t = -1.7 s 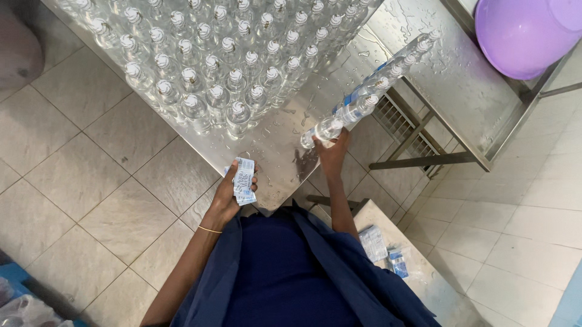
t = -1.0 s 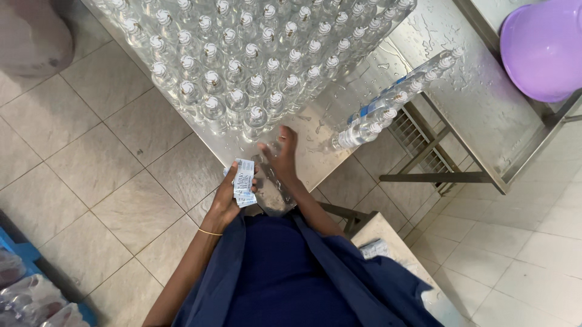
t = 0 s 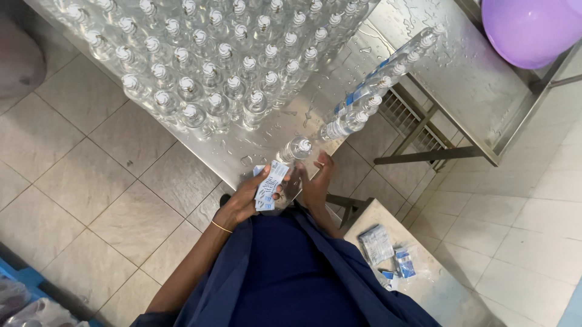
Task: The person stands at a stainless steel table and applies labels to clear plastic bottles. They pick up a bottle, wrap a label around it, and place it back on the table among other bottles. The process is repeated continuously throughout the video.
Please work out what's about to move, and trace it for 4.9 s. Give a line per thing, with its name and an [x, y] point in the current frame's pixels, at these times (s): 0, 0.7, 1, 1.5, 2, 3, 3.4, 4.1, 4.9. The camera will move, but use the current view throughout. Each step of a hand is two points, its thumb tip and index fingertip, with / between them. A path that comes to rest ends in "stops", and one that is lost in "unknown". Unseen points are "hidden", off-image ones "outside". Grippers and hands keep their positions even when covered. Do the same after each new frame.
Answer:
stack of blue and white labels: [269, 185] [274, 193] [272, 189] [274, 170] [279, 154] [268, 159] [254, 171] [248, 180] [243, 183]
blue and white sleeve label: hidden hidden [287, 173] [298, 152] [303, 140] [296, 149] [291, 153] stops
left hand: [270, 164]/[286, 177] [282, 173]/[291, 185] [274, 170]/[287, 182] [270, 148]/[287, 157] [272, 134]/[292, 137] [265, 137]/[280, 142] [249, 152]/[265, 153] [241, 161]/[258, 162] [236, 164]/[253, 166]
right hand: [297, 165]/[324, 151] [288, 177]/[294, 170] [296, 170]/[299, 162] [315, 142]/[315, 134] [320, 140]/[320, 131] [298, 162]/[308, 137] [292, 163]/[305, 139] [282, 164]/[293, 136] [280, 164]/[289, 145]

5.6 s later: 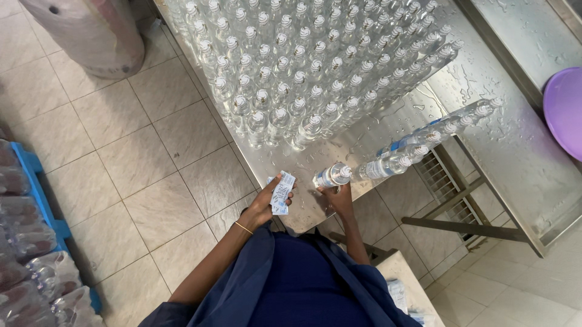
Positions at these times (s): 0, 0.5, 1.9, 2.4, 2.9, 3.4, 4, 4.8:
stack of blue and white labels: [282, 193] [284, 193] [257, 203] [226, 183] [255, 190] [278, 209] [290, 193] [294, 175]
clear bottle with white cap: [332, 176] [340, 179] [374, 180] stops
clear bottle with white cap: [307, 130] [307, 130] [309, 130] [316, 167] [319, 174] stops
blue and white sleeve label: [326, 178] [335, 180] [367, 180] stops
blue and white sleeve label: hidden hidden hidden hidden hidden hidden [311, 189] [324, 169]
left hand: [281, 172]/[293, 181] [283, 173]/[295, 182] [253, 184]/[270, 187] [227, 161]/[244, 173] [260, 167]/[276, 186] [287, 190]/[295, 207] [302, 178]/[303, 192] [294, 153]/[313, 159]
right hand: [316, 190]/[339, 170] [333, 182]/[361, 173] [293, 137]/[318, 131] [298, 164]/[327, 165] [307, 189]/[324, 186] [295, 195]/[302, 183] [327, 183]/[325, 177] [341, 170]/[343, 162]

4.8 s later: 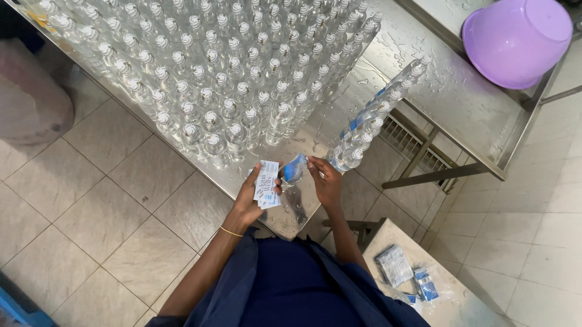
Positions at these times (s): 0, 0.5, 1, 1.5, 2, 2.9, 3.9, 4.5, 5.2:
stack of blue and white labels: [267, 184] [268, 181] [267, 181] [252, 201] [242, 208] [226, 217] [254, 210] [244, 210] [185, 216]
clear bottle with white cap: [296, 170] [296, 170] [292, 174] [289, 177] [289, 176] [293, 174] [330, 179] [335, 176] [335, 176]
blue and white sleeve label: [294, 169] [290, 175] [289, 173] [285, 180] [284, 180] [287, 177] [325, 180] stops
left hand: [260, 163]/[281, 163] [264, 161]/[282, 166] [264, 161]/[280, 170] [246, 183]/[262, 184] [235, 189]/[253, 188] [219, 198]/[238, 198] [252, 189]/[268, 193] [240, 190]/[258, 192] [174, 197]/[198, 193]
right hand: [311, 165]/[310, 157] [303, 181]/[308, 167] [293, 183]/[297, 160] [290, 189]/[298, 161] [280, 190]/[296, 157] [277, 189]/[284, 166] [322, 186]/[345, 173] [303, 189]/[315, 181] [205, 156]/[228, 143]

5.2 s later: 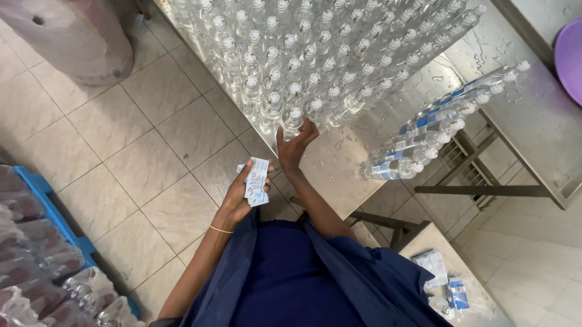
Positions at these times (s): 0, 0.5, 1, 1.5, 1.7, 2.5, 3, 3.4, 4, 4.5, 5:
stack of blue and white labels: [256, 181] [292, 186] [321, 195] [331, 194] [325, 188] [339, 144] [337, 143] [324, 155] [296, 174] [289, 178] [288, 181]
clear bottle with white cap: [292, 123] [343, 158] [348, 157] [348, 157] [348, 157] [348, 157] [348, 157] [348, 156] [341, 157] stops
blue and white sleeve label: hidden hidden hidden [348, 182] [349, 174] [362, 152] [356, 151] [351, 155] [337, 159] stops
left hand: [251, 160]/[270, 161] [297, 163]/[312, 178] [333, 181]/[336, 195] [342, 174]/[348, 190] [335, 168]/[342, 178] [352, 142]/[348, 145] [349, 144]/[343, 145] [335, 138]/[332, 153] [302, 158]/[304, 169] [294, 159]/[298, 170] [294, 162]/[298, 174]
right hand: [278, 126]/[304, 117] [332, 158]/[362, 154] [332, 187]/[341, 172] [352, 179]/[352, 172] [361, 173]/[359, 166] [379, 156]/[378, 149] [351, 162]/[376, 135] [344, 165]/[371, 137] [329, 168]/[350, 145] [329, 171]/[342, 154] [333, 167]/[361, 149]

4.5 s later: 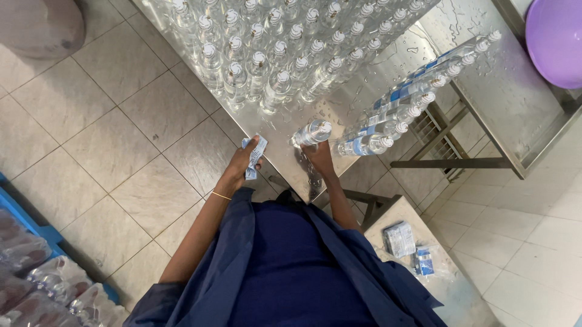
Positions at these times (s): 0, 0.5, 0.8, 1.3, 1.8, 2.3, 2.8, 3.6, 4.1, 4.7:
stack of blue and white labels: [255, 156] [254, 159] [272, 164] [313, 161] [318, 162] [319, 165] [323, 166] [254, 152] [255, 158] [286, 170]
clear bottle with white cap: [311, 134] [312, 135] [335, 154] [343, 159] [346, 159] [352, 158] stops
clear bottle with white cap: [276, 90] [276, 90] [276, 90] [276, 90] [276, 90] [276, 90] [276, 90] [276, 90] [292, 112] [311, 127]
blue and white sleeve label: [306, 136] [307, 137] [329, 154] [336, 158] [338, 159] [344, 158] stops
left hand: [259, 136]/[265, 148] [260, 139]/[265, 151] [279, 147]/[285, 159] [318, 145]/[321, 164] [324, 148]/[324, 168] [325, 150]/[327, 167] [328, 151]/[329, 165] [251, 131]/[267, 138] [251, 137]/[271, 145] [293, 155]/[299, 168]
right hand: [299, 148]/[312, 130] [301, 143]/[329, 124] [324, 158]/[352, 148] [324, 167]/[350, 155] [325, 162]/[345, 156] [329, 165]/[350, 158] [336, 165]/[358, 158] [275, 112]/[301, 99] [279, 116]/[304, 108] [291, 164]/[305, 143]

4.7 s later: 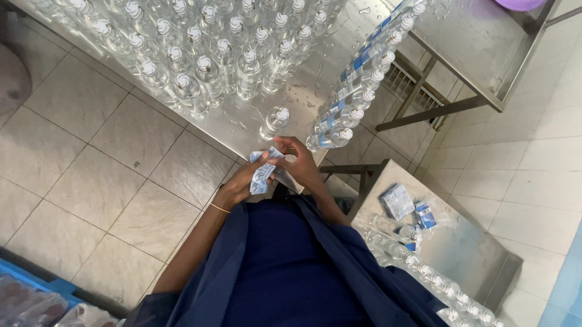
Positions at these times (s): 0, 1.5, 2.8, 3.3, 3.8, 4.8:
stack of blue and white labels: [264, 170] [251, 126] [237, 146] [216, 158] [210, 162] [246, 165]
clear bottle with white cap: [275, 123] [275, 123] [273, 122] [276, 123] [274, 125] [362, 31]
blue and white sleeve label: hidden [275, 120] [270, 127] [271, 126] [270, 129] [354, 42]
left hand: [267, 154]/[277, 165] [265, 112]/[264, 103] [247, 137]/[243, 126] [225, 151]/[221, 139] [220, 157]/[217, 144] [254, 152]/[251, 143]
right hand: [267, 164]/[275, 138] [292, 118]/[291, 114] [266, 137]/[282, 104] [268, 138]/[279, 117] [264, 138]/[289, 107] [364, 21]/[371, 15]

